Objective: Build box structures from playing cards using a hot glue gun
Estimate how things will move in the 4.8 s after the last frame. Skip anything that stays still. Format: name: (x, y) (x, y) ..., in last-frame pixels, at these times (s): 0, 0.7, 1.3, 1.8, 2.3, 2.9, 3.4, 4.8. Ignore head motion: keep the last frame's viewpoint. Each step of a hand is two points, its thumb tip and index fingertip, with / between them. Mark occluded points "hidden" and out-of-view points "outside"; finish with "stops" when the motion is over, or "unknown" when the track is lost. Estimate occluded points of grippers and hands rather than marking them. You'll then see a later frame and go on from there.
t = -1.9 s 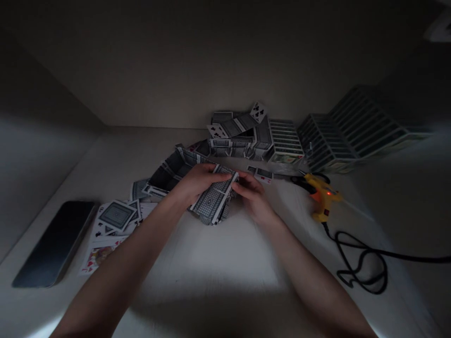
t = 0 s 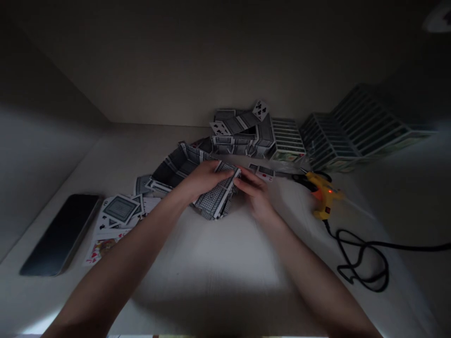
open playing-card box: (197, 180) (197, 180) (197, 180) (197, 179) (197, 180) (197, 179) (197, 180) (205, 187)
left hand: (237, 173)/(235, 175) (237, 174)/(236, 173) (237, 175)/(233, 177) (237, 175)/(232, 176) (238, 175)/(231, 176) (231, 176)/(220, 184) (229, 189)/(222, 186) (225, 180)/(226, 182)

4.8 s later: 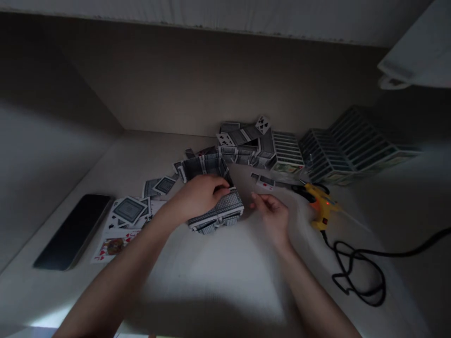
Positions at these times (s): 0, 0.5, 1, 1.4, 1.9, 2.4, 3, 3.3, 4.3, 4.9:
open playing-card box: (210, 192) (209, 191) (212, 190) (212, 188) (211, 186) (210, 186) (213, 205) (217, 211) (212, 204) (219, 208)
left hand: (228, 187)/(230, 189) (204, 210)/(189, 190) (225, 222)/(213, 192) (224, 222)/(214, 200) (224, 212)/(214, 200) (226, 220)/(215, 195) (188, 221)/(202, 199) (179, 214)/(169, 187) unknown
right hand: (254, 193)/(252, 201) (237, 206)/(234, 189) (226, 220)/(215, 189) (228, 217)/(215, 195) (220, 218)/(214, 196) (224, 218)/(214, 187) (218, 252)/(222, 213) (252, 217)/(253, 201) (253, 187)/(250, 176) (252, 189)/(247, 186)

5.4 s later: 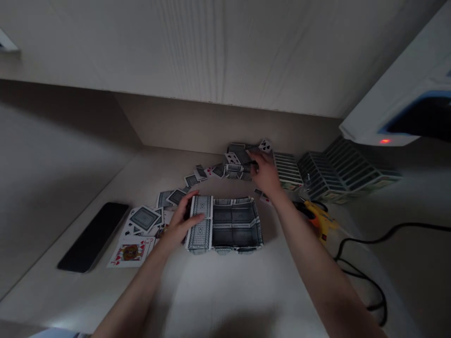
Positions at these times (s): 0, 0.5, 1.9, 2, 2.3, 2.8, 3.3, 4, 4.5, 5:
open playing-card box: (224, 223) (225, 226) (242, 233) (242, 232) (238, 235) (234, 236) (232, 235) (243, 236) (244, 229) (240, 218)
folded strip of playing cards: (247, 154) (245, 154) (264, 200) (267, 198) (269, 197) (264, 202) (261, 208) (255, 197) (241, 184) (239, 157)
left hand: (203, 214)/(198, 193) (199, 213)/(197, 202) (217, 202)/(222, 206) (224, 197)/(227, 199) (216, 197)/(218, 188) (220, 199)/(225, 192) (216, 199)/(217, 211) (214, 214)/(215, 203) (215, 228)/(203, 215) (210, 230)/(203, 222)
right hand: (253, 167)/(247, 155) (244, 159)/(235, 155) (259, 207)/(263, 197) (261, 205)/(265, 195) (263, 206)/(268, 192) (257, 215)/(265, 192) (255, 221)/(263, 196) (252, 206)/(254, 192) (242, 197)/(237, 179) (240, 173)/(237, 151)

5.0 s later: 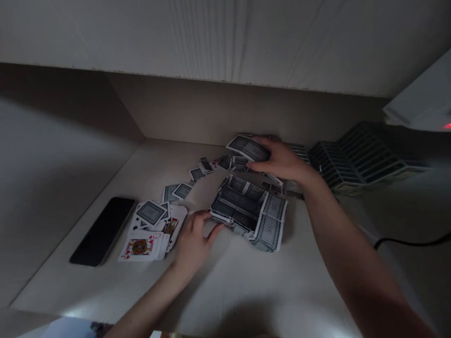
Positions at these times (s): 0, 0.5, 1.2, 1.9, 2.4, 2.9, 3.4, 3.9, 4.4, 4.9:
folded strip of playing cards: (249, 148) (254, 192) stops
left hand: (219, 225)/(211, 217) (220, 223)/(224, 217) (220, 223)/(222, 216) (222, 217)/(223, 217) (223, 216)/(224, 216) (221, 217)/(227, 216) (221, 216)/(227, 216) (222, 216)/(225, 215) (219, 214)/(218, 214) (223, 213)/(223, 188)
right hand: (249, 166)/(245, 142) (254, 204)/(254, 180) stops

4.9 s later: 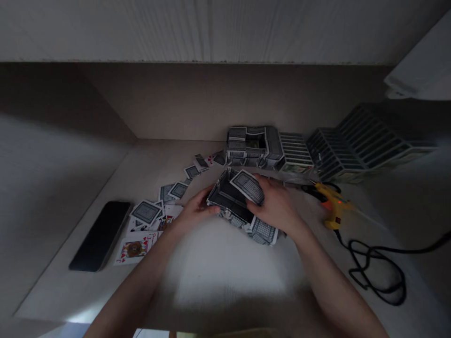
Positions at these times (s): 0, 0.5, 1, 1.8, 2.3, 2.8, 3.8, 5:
open playing-card box: (242, 207) (241, 207) (241, 206) (242, 206) (242, 205) (233, 213) (232, 225) (241, 241)
folded strip of playing cards: (249, 188) (248, 189) (249, 187) (249, 187) (250, 188) (247, 194) (283, 197) (286, 205)
left hand: (219, 210)/(218, 185) (219, 207)/(220, 193) (218, 207)/(209, 203) (212, 205)/(212, 206) (217, 200)/(214, 190) (210, 176)/(197, 168) (241, 178)/(242, 171) (260, 181)/(266, 179)
right hand: (250, 198)/(250, 175) (250, 199)/(250, 177) (250, 198)/(253, 175) (251, 198)/(252, 176) (250, 198)/(253, 177) (241, 208)/(244, 185) (281, 217)/(277, 173) (288, 220)/(270, 185)

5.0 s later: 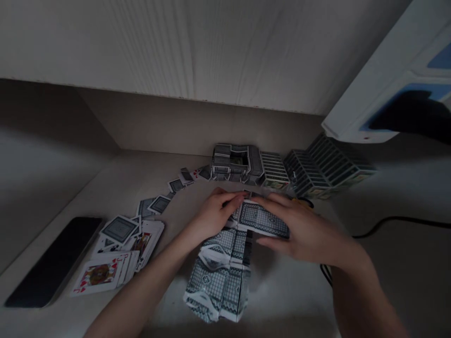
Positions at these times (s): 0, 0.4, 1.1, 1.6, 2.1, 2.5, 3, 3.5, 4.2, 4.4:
folded strip of playing cards: (264, 220) (261, 221) (260, 216) (273, 226) (268, 223) (270, 223) (267, 222) (265, 221) (243, 215) (233, 212)
left hand: (242, 197)/(248, 195) (241, 197)/(248, 196) (242, 199)/(245, 192) (244, 200)/(247, 197) (242, 198)/(248, 196) (241, 207)/(248, 198) (243, 209)/(248, 199) (243, 210)/(249, 202) (239, 206)/(239, 200) (228, 202)/(227, 198)
right hand: (266, 234)/(250, 200) (258, 234)/(245, 208) (251, 230)/(246, 198) (250, 211)/(264, 219) (245, 210)/(256, 215) (254, 214)/(260, 219) (251, 211)/(256, 214) (248, 211)/(253, 213) (245, 203)/(249, 203) (237, 200)/(235, 202)

